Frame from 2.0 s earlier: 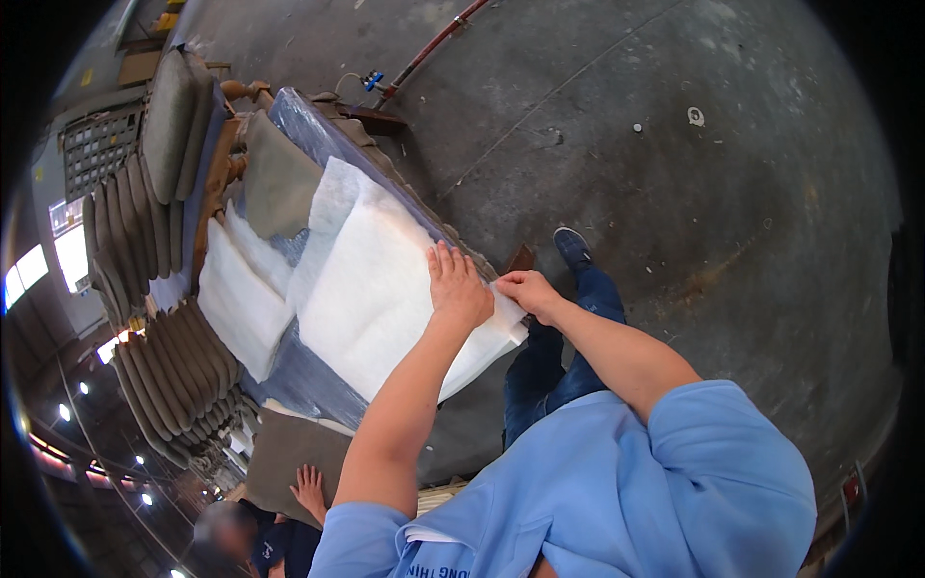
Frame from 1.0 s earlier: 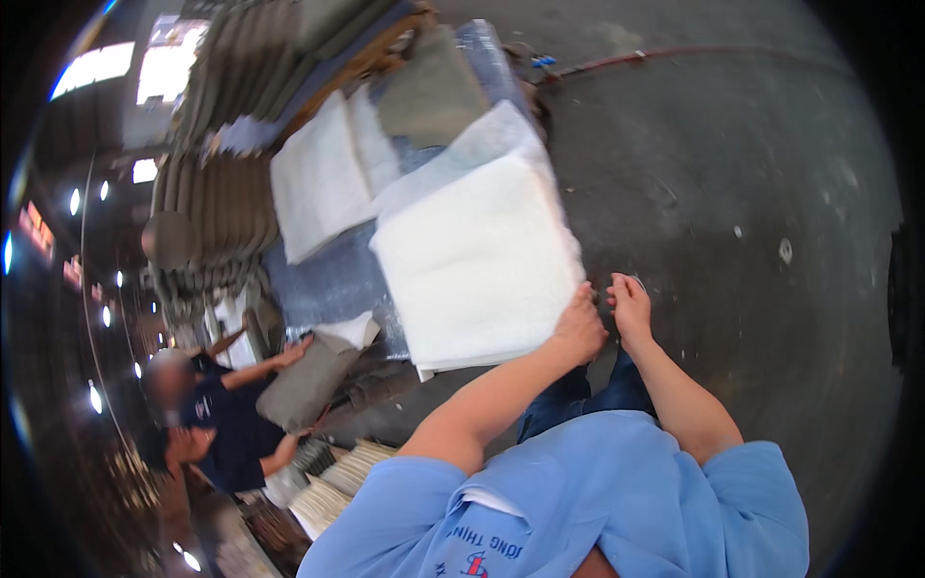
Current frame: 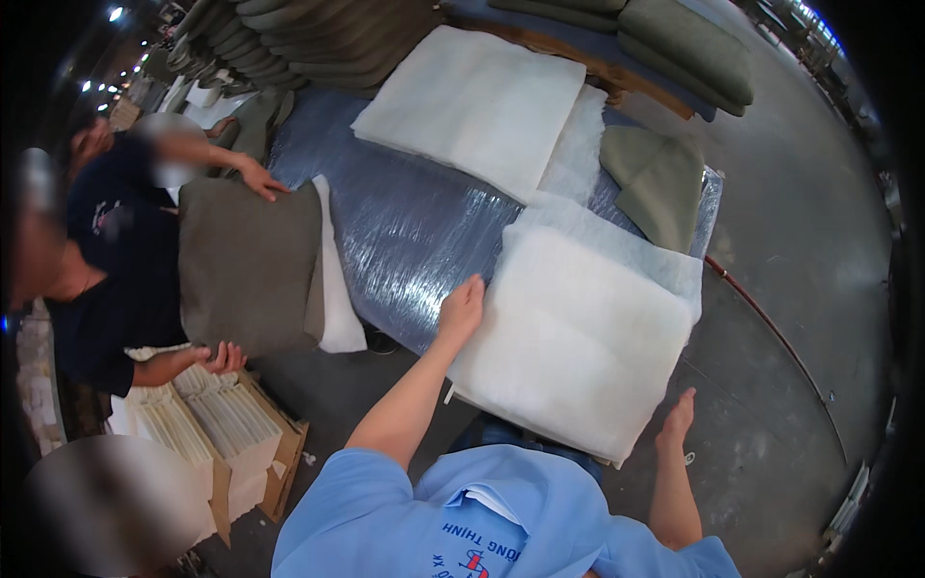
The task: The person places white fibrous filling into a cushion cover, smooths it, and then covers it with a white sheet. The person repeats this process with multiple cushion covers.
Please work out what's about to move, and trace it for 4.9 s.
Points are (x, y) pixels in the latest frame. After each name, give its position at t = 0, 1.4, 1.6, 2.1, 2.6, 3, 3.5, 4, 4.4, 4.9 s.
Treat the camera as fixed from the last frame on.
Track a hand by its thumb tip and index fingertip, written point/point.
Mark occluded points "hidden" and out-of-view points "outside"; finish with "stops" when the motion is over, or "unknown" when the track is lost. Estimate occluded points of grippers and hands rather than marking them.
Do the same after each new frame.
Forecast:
foam cushion wrapped in white batting: (575, 332) (578, 331) (586, 329) (586, 328) (574, 330) (584, 332) (561, 350) (567, 346) (565, 349) (560, 349)
left hand: (480, 279)/(479, 277) (509, 234)/(511, 249) (530, 226)/(523, 242) (501, 217)/(511, 232) (444, 302)/(454, 314) (461, 332)/(472, 348) (433, 362)/(434, 362) (596, 386)/(605, 356) (653, 426)/(661, 404) outside
right hand: (689, 387)/(682, 389) (711, 338)/(690, 343) (695, 326)/(671, 336) (707, 328)/(676, 325) (690, 374)/(664, 376) (657, 412)/(631, 411) (619, 433)/(600, 431) (669, 336)/(657, 339) (654, 329)/(651, 340) (653, 323)/(651, 337)

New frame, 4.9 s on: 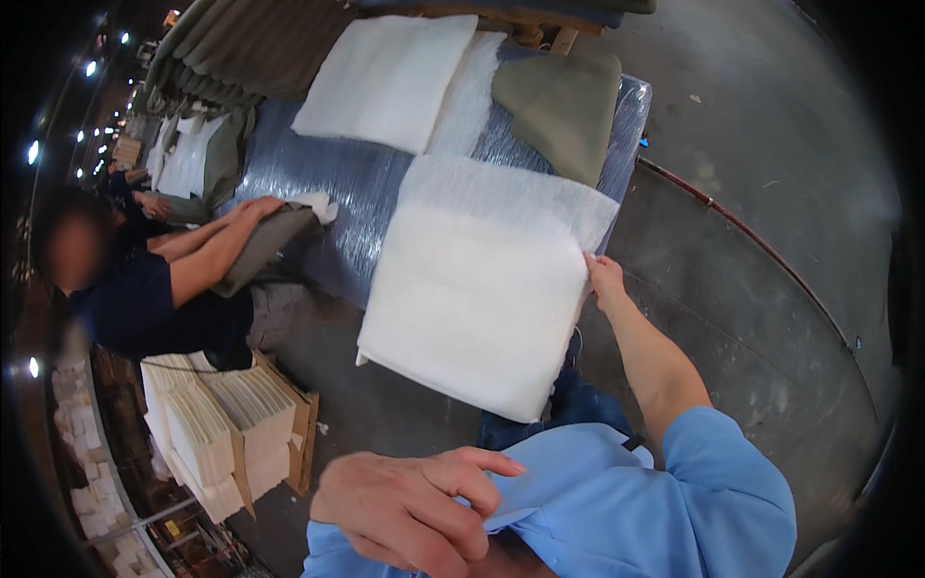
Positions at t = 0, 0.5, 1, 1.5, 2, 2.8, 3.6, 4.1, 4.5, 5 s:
left hand: outside/(451, 570) (487, 569)/(485, 546) outside outside/(457, 564) (415, 482)/(415, 468) outside/(566, 529) (488, 458)/(512, 416) (386, 291)/(384, 290) (401, 216)/(398, 223) (418, 203)/(415, 218)
right hand: (582, 251)/(584, 267) (590, 249)/(587, 254) (591, 249)/(586, 255) (592, 249)/(587, 257) (590, 248)/(587, 259) (594, 247)/(591, 253) (612, 254)/(607, 259) (602, 274)/(590, 276) (587, 258)/(585, 261) (580, 245)/(582, 257)

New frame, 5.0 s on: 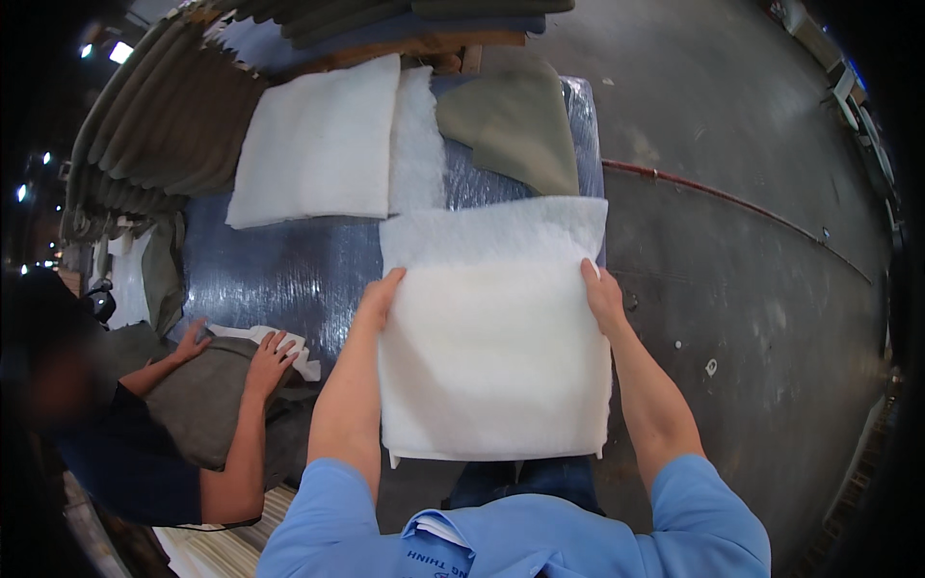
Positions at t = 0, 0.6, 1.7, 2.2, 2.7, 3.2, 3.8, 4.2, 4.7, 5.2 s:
foam cushion wrapped in white batting: (494, 335) (508, 271) (457, 396) (442, 424) (434, 454) (407, 443) (418, 420) (423, 425) (433, 411) (430, 414)
left hand: (405, 268)/(402, 285) (301, 196)/(318, 190) (458, 429)/(371, 414) (434, 448)/(354, 438) (443, 483)/(364, 460) (370, 523)/(368, 483) (430, 435)/(370, 415) (450, 425)/(394, 412) (379, 425)/(325, 428) (387, 416)/(315, 430)
right hand: (586, 260)/(586, 272) (716, 325)/(708, 287) (613, 385)/(570, 362) (382, 391)/(393, 388) (344, 483)/(361, 482) (372, 458)/(323, 423) (377, 394)/(361, 398) (399, 391)/(402, 408) (413, 379)/(408, 384) (362, 388)/(372, 380)

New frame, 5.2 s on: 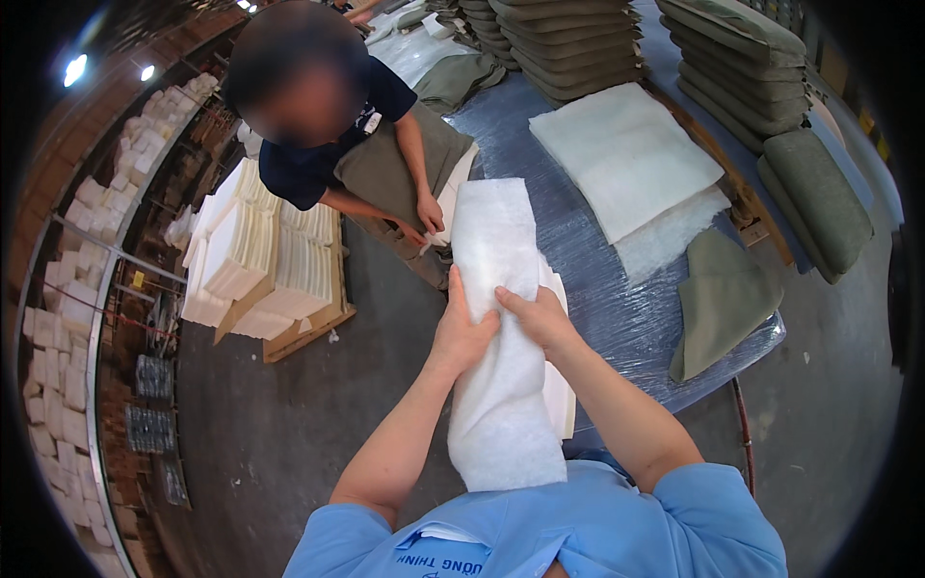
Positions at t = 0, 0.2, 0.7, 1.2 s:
left hand: (493, 312)/(452, 269) (492, 309)/(455, 261) (493, 314)/(461, 261) (519, 314)/(499, 261)
right hand: (504, 287)/(506, 291) (512, 293)/(517, 283) (508, 289)/(505, 298) (525, 290)/(536, 283)

